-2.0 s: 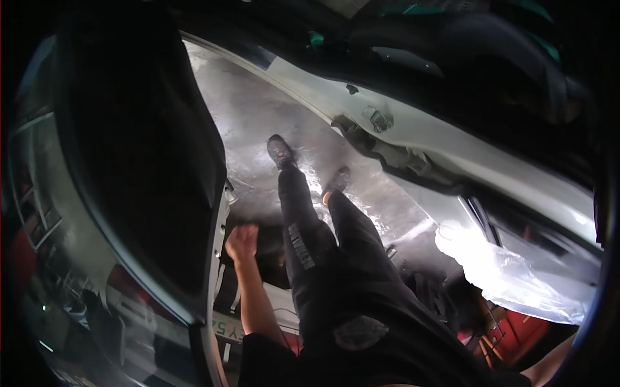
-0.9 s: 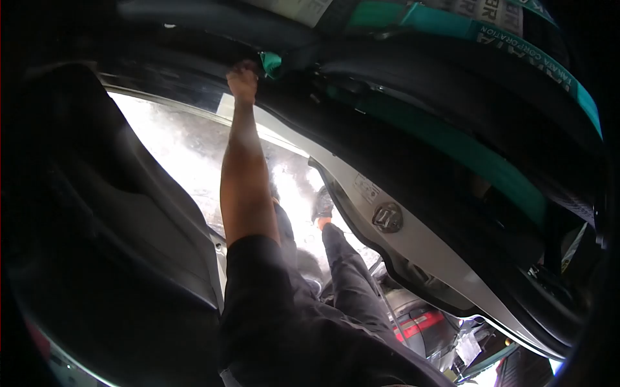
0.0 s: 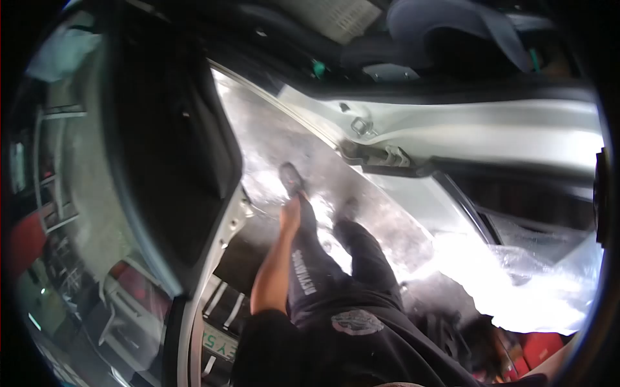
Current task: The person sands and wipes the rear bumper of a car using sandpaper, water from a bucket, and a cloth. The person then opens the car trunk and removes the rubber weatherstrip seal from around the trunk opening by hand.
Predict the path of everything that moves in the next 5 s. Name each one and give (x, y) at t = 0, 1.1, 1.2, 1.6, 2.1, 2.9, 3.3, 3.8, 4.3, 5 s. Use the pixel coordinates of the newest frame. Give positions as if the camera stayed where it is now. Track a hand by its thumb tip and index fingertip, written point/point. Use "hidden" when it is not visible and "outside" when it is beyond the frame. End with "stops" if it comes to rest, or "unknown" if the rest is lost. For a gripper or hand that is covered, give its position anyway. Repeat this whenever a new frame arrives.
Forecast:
white car front door: (145, 184) (158, 271) (148, 249) (118, 232) (242, 25) (242, 25) hidden hidden hidden hidden
translucent plastic car cover sheet: (518, 281) hidden hidden hidden hidden (428, 125) (507, 134) stops
small yellow sanding block with sandpaper: hidden hidden hidden hidden hidden hidden (408, 348) (439, 352) (460, 351) (476, 349)
left hand: (291, 215)/(296, 221) (228, 336)/(206, 294) (256, 325)/(225, 277) (475, 305)/(491, 205) outside (242, 219)/(246, 206) (366, 277)/(366, 268) (408, 294)/(406, 286) (440, 309)/(437, 302) (476, 325)/(474, 321)

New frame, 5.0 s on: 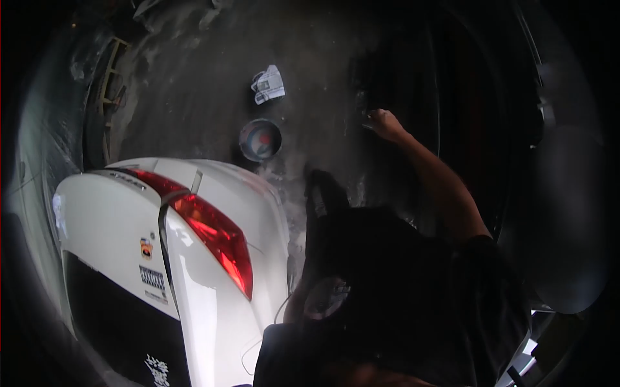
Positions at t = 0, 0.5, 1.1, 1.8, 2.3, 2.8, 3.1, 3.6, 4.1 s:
crumpled white cloth: (58, 210) (58, 210) (58, 210) (58, 210) (58, 210) (58, 210) (59, 214) (47, 180) (87, 123)
white car trunk lid: (111, 227) (111, 227) (111, 227) (111, 227) (111, 227) (111, 227) (105, 215) (86, 211) (63, 197)
small yellow sanding block with sandpaper: (368, 120) (394, 75) outside outside (141, 30) (77, 120) (52, 200) (65, 153) (80, 119)
left hand: (312, 269)/(311, 265) (315, 173)/(315, 175) (303, 57)/(304, 64) (205, 56)/(208, 59) (105, 104)/(108, 106) (133, 146)/(139, 146) (133, 162)/(136, 164) (114, 148)/(118, 150) (33, 152)/(36, 157)
right hand: (367, 119)/(368, 116) (387, 71)/(388, 72) outside outside (135, 40)/(135, 41) (47, 163)/(42, 174) (52, 199)/(52, 213) (43, 170)/(42, 176) (79, 129)/(80, 130)

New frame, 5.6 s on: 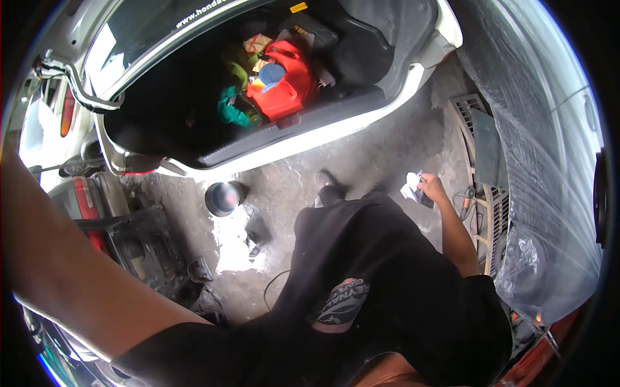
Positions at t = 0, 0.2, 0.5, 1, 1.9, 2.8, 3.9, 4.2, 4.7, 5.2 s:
crumpled white cloth: (413, 187) (413, 179) (399, 165) (355, 193) (306, 279) (311, 277) (349, 217) stops
small yellow sanding block with sandpaper: (426, 198) (426, 193) (417, 179) (373, 195) (347, 237) (335, 243) (287, 143) (288, 141) (319, 151) (353, 185)
right hand: (418, 182)/(420, 178) (417, 175)/(418, 170) (408, 164)/(406, 154) (368, 183)/(360, 181) (338, 235)/(343, 230) (330, 240)/(329, 237) (284, 146)/(282, 139) (284, 147)/(283, 139) (314, 157)/(315, 151) (348, 184)/(348, 180)

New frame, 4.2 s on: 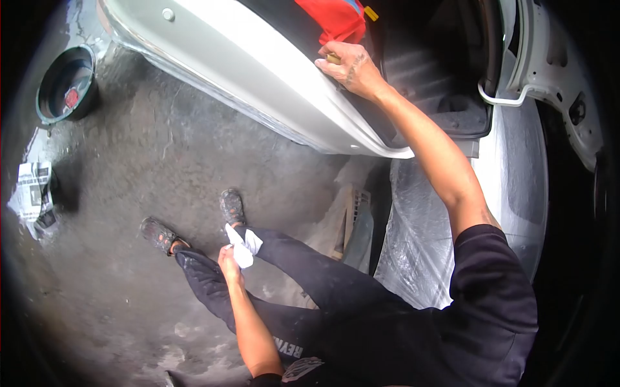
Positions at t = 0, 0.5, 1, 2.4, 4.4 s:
crumpled white cloth: (243, 246) (245, 245) (247, 250) (332, 285) outside
small yellow sanding block with sandpaper: (334, 60) (368, 118) (333, 204) hidden hidden
left hand: (231, 243)/(234, 242) (233, 242)/(236, 242) (231, 248)/(234, 245) (336, 257)/(316, 234) (346, 34)/(325, 45)
right hand: (319, 60)/(325, 51) (351, 118)/(353, 112) (329, 197)/(326, 191) (356, 322)/(363, 259) (537, 93)/(538, 88)

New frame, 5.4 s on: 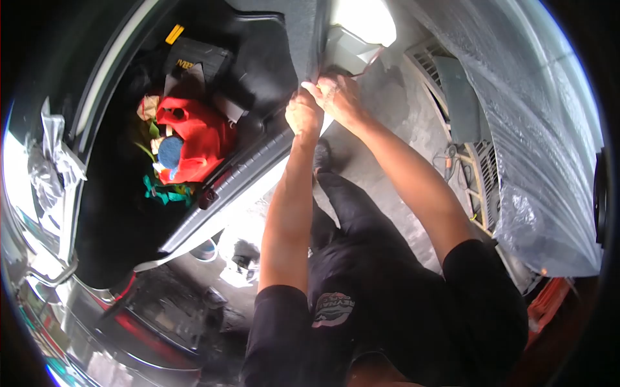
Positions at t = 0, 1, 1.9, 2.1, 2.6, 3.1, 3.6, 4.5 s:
small yellow sanding block with sandpaper: hidden hidden hidden hidden (322, 91) (321, 92) (323, 94) (327, 147)
left hand: (314, 91)/(309, 90) (317, 95)/(313, 93) (316, 95)/(313, 96) (316, 97)/(314, 97) (317, 96)/(314, 98) (317, 97)/(314, 99) (321, 103)/(318, 107) (300, 133)/(312, 140)
right hand: (307, 80)/(320, 87) (303, 82)/(322, 86) (302, 82)/(315, 84) (300, 82)/(319, 89) (302, 85)/(312, 88) (304, 87)/(311, 89) (304, 93)/(314, 95) (308, 120)/(321, 130)

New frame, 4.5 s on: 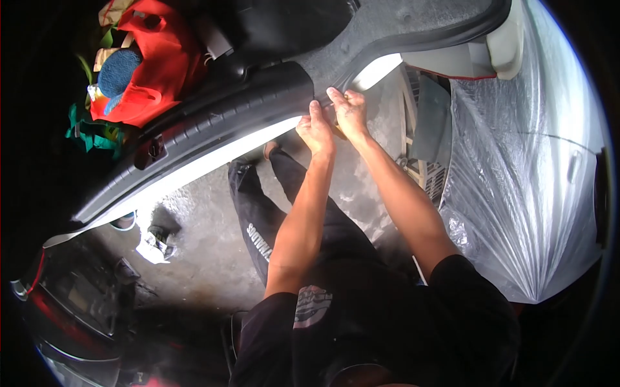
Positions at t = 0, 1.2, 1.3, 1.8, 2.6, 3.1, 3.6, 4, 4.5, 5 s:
left hand: (312, 99)/(325, 112) (234, 127)/(251, 144) (197, 144)/(215, 159) (174, 174)/(174, 171) (228, 234)/(218, 227) (263, 235)/(254, 234) (262, 235)/(254, 235) (258, 236)/(251, 235) (245, 241)/(240, 240) (156, 257)/(156, 253)
right hand: (330, 87)/(337, 105) (323, 89)/(328, 100) (323, 88)/(326, 96) (320, 90)/(330, 106) (165, 182)/(156, 174) (166, 183)/(159, 181) (150, 199)/(136, 196) (105, 231)/(99, 225) (102, 228)/(98, 226) (97, 227)/(94, 224)

